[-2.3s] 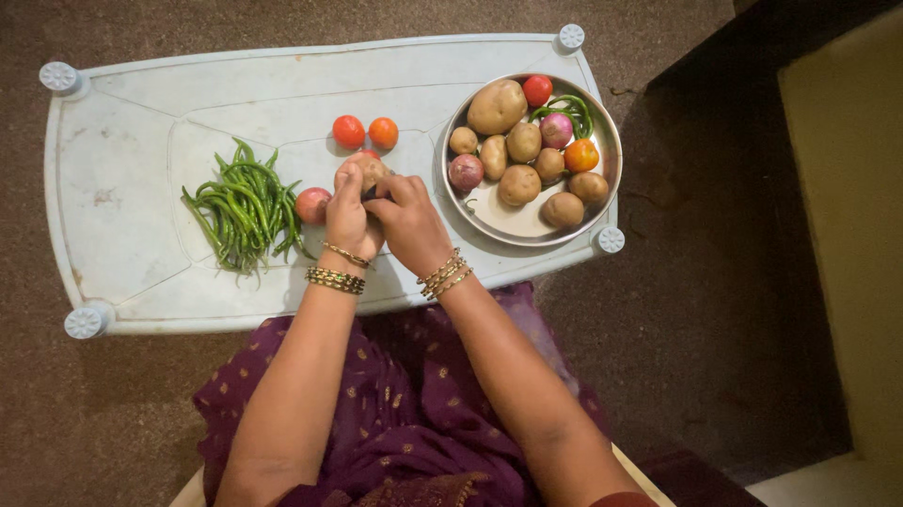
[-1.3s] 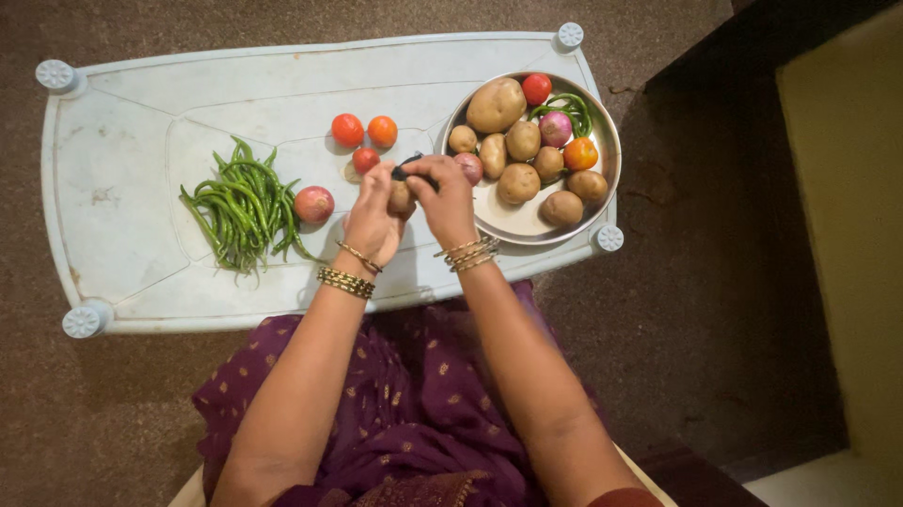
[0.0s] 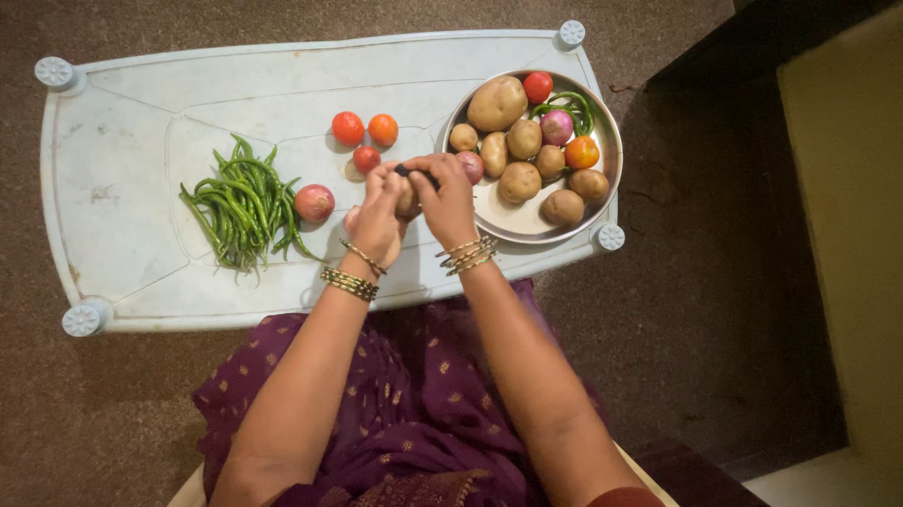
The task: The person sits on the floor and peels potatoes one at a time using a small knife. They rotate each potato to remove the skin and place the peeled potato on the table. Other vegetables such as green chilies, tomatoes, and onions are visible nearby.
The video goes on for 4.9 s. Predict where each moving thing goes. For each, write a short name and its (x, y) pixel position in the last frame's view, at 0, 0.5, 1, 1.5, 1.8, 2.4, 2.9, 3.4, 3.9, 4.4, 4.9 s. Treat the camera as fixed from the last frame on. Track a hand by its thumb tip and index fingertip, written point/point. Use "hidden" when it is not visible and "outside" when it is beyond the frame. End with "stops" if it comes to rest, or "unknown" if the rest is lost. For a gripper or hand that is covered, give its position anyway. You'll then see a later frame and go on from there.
round light-brown potato: (404, 196) (371, 174) (401, 192) (403, 190) (370, 172) (409, 191) (384, 183) (388, 184) (415, 197) (376, 177) (393, 190)
small black scraping tool: (409, 172) (377, 188) (405, 170) (413, 163) (374, 187) (425, 171) (387, 185) (391, 174) (418, 169) (377, 196) (395, 172)
left hand: (391, 175)/(399, 167) (350, 165)/(366, 153) (383, 169)/(396, 160) (394, 175)/(396, 164) (341, 163)/(368, 155) (391, 174)/(404, 164) (366, 167)/(378, 157) (361, 166)/(388, 158) (397, 175)/(418, 167) (329, 158)/(376, 154) (367, 168)/(399, 163)
right hand: (414, 176)/(410, 167) (379, 208)/(374, 198) (413, 174)/(408, 164) (424, 169)/(419, 161) (382, 202)/(379, 192) (429, 170)/(423, 158) (395, 193)/(389, 181) (394, 193)/(384, 181) (427, 169)/(423, 163) (383, 211)/(373, 207) (396, 191)/(389, 180)

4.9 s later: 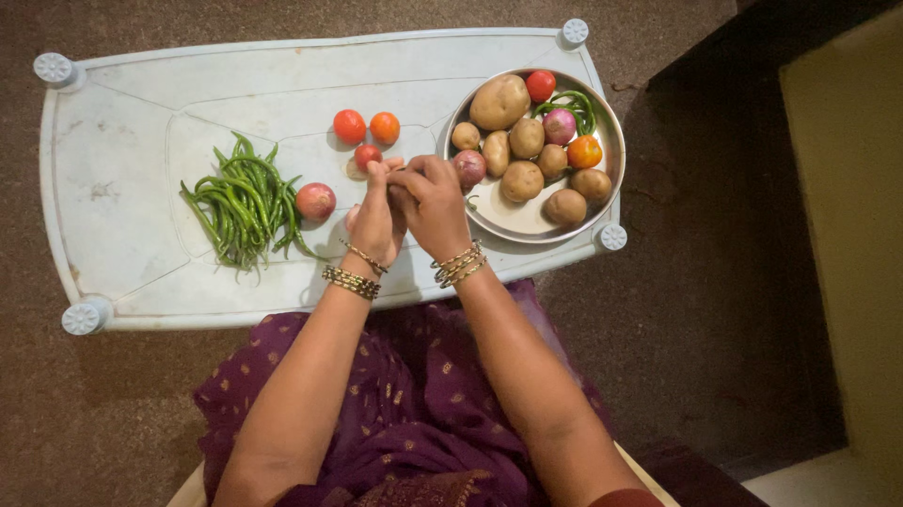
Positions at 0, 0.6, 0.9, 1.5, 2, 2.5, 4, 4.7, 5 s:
round light-brown potato: (395, 189) (402, 187) (381, 175) (394, 180) (417, 193) (374, 171) (391, 180) (381, 173) (418, 191)
small black scraping tool: (398, 170) (416, 165) (387, 186) (400, 172) (430, 166) (381, 194) (410, 197) (392, 173) (430, 164)
left hand: (369, 167)/(401, 162) (393, 175)/(392, 160) (364, 164)/(373, 152) (376, 166)/(390, 154) (419, 188)/(413, 167) (355, 162)/(366, 149) (383, 167)/(381, 160) (363, 162)/(378, 151) (410, 181)/(418, 168)
right hand: (399, 190)/(391, 179) (421, 171)/(419, 163) (392, 201)/(389, 190) (402, 189)/(398, 179) (436, 167)/(430, 160) (383, 208)/(377, 199) (399, 185)/(405, 177) (399, 188)/(390, 181) (438, 168)/(431, 158)

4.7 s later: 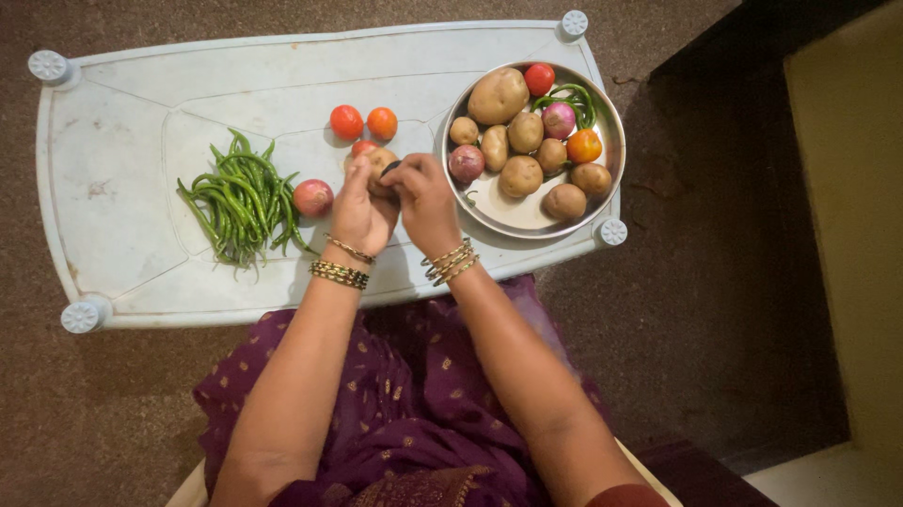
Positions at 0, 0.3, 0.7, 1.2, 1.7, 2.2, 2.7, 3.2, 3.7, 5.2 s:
round light-brown potato: (380, 169) (417, 187) (392, 173) (387, 172) (420, 187) (380, 167) (405, 185) (402, 183) (376, 172) (393, 186)
small black scraping tool: (391, 169) (429, 160) (409, 159) (404, 161) (433, 158) (385, 183) (418, 164) (415, 163) (383, 183) (399, 174)
left hand: (361, 158)/(377, 147) (409, 177)/(417, 165) (374, 165)/(387, 153) (372, 162)/(383, 148) (406, 175)/(415, 161) (363, 163)/(371, 147) (406, 176)/(405, 161) (386, 167)/(398, 158) (359, 161)/(375, 156) (371, 158)/(393, 152)
right hand: (398, 184)/(388, 177) (437, 165)/(430, 154) (410, 180)/(402, 166) (401, 181)/(395, 169) (437, 163)/(431, 152) (384, 201)/(379, 190) (419, 161)/(416, 159) (417, 168)/(414, 160) (385, 200)/(383, 192) (401, 179)/(396, 168)

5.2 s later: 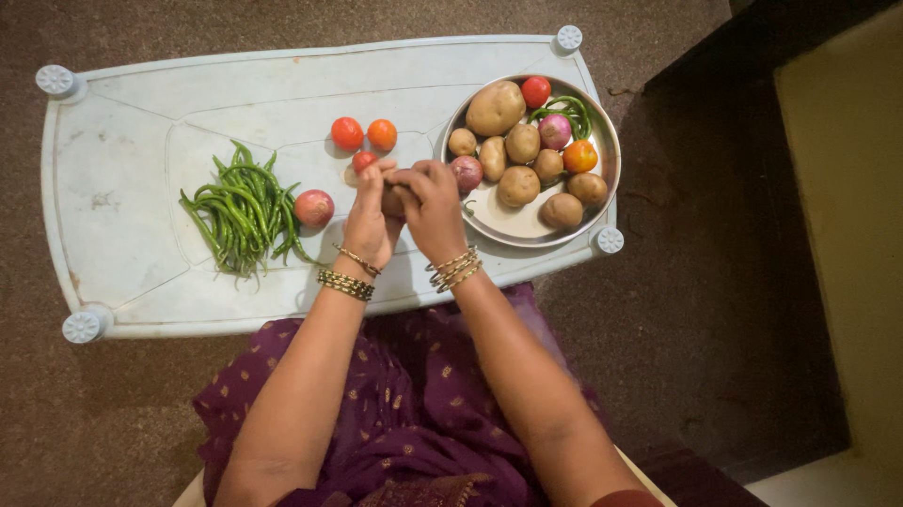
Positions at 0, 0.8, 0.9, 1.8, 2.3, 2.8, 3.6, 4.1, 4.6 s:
round light-brown potato: (392, 196) (392, 195) (388, 190) (410, 201) (382, 185) (381, 183) (388, 184) (395, 191) (408, 199)
small black scraping tool: (398, 184) (400, 179) (398, 183) (424, 179) (395, 178) (392, 185) (402, 188) (408, 186) (418, 174)
left hand: (370, 169)/(392, 163) (376, 174)/(385, 174) (368, 170)/(381, 170) (401, 189)/(405, 175) (366, 174)/(377, 165) (361, 174)/(375, 164) (366, 169)/(384, 171) (376, 176)/(389, 166) (397, 184)/(401, 170)
right hand: (400, 189)/(395, 179) (400, 187)/(399, 176) (396, 194)/(395, 183) (428, 176)/(422, 166) (394, 201)/(391, 190) (396, 201)/(393, 190) (399, 199)/(398, 187) (402, 197)/(399, 183) (425, 176)/(421, 167)

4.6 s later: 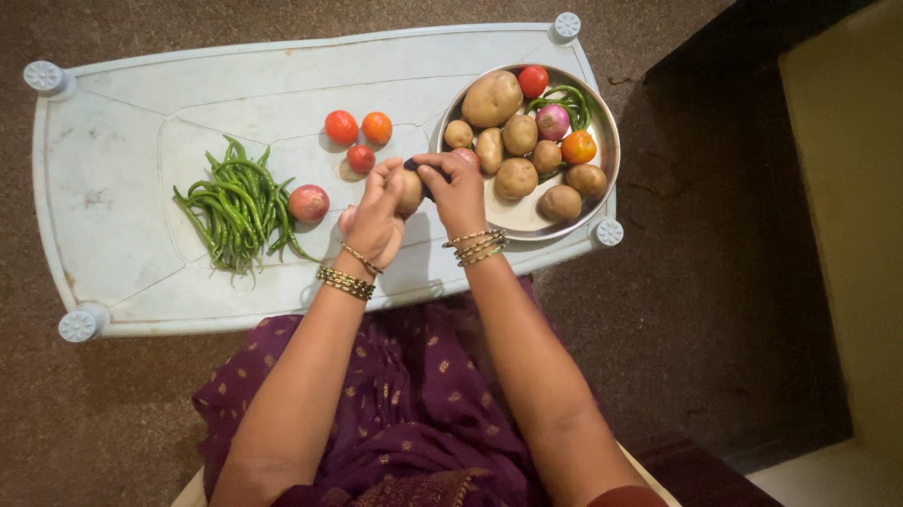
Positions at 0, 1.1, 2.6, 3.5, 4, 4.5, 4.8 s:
round light-brown potato: (405, 192) (406, 193) (386, 178) (382, 203) (354, 229) (346, 231) (344, 233)
small black scraping tool: (415, 166) (413, 167) (410, 185) (412, 219) (427, 214) stops
left hand: (394, 176)/(398, 162) (399, 178)/(404, 164) (361, 168)/(374, 152) (398, 200)/(367, 181) (371, 227)/(350, 204) (372, 234)/(351, 206) (355, 218)/(329, 191)
right hand: (422, 168)/(417, 158) (423, 172)/(417, 163) (412, 173)/(409, 162) (412, 201)/(409, 200) (429, 200)/(425, 198) stops

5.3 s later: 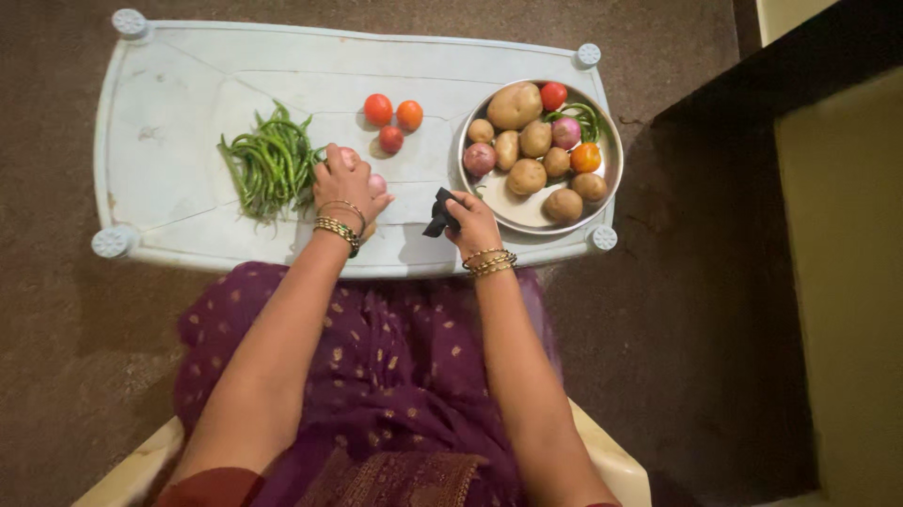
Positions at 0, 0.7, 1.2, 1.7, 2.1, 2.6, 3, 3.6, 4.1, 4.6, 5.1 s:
small black scraping tool: (440, 213) (442, 216) (442, 216) (450, 221) (440, 230) (488, 177) (513, 180) (552, 185) (439, 200) (448, 175) (435, 180)
small pale pink onion: (375, 184) (379, 173) (370, 166) stops
small brown potato: (557, 162) (557, 162) (557, 162) (557, 162) (557, 162) (557, 162) (558, 153) (559, 139) (425, 166) (416, 163) (417, 167)
left hand: (391, 201)/(367, 171) (393, 192)/(379, 150) (385, 234)/(381, 194) outside/(463, 457) outside (451, 378)/(460, 379) (449, 343)/(452, 362) (441, 314)/(440, 321) (418, 159)/(430, 152) (406, 162)/(420, 164) (417, 168)/(421, 159)
right hand: (449, 201)/(444, 197) (448, 203)/(444, 199) (447, 204)/(444, 199) (454, 208)/(451, 205) (447, 218)/(443, 213) (501, 164)/(496, 152) (544, 148)/(553, 131) (555, 150)/(564, 130) (422, 196)/(430, 163) (444, 163)/(454, 155) (437, 172)/(437, 161)

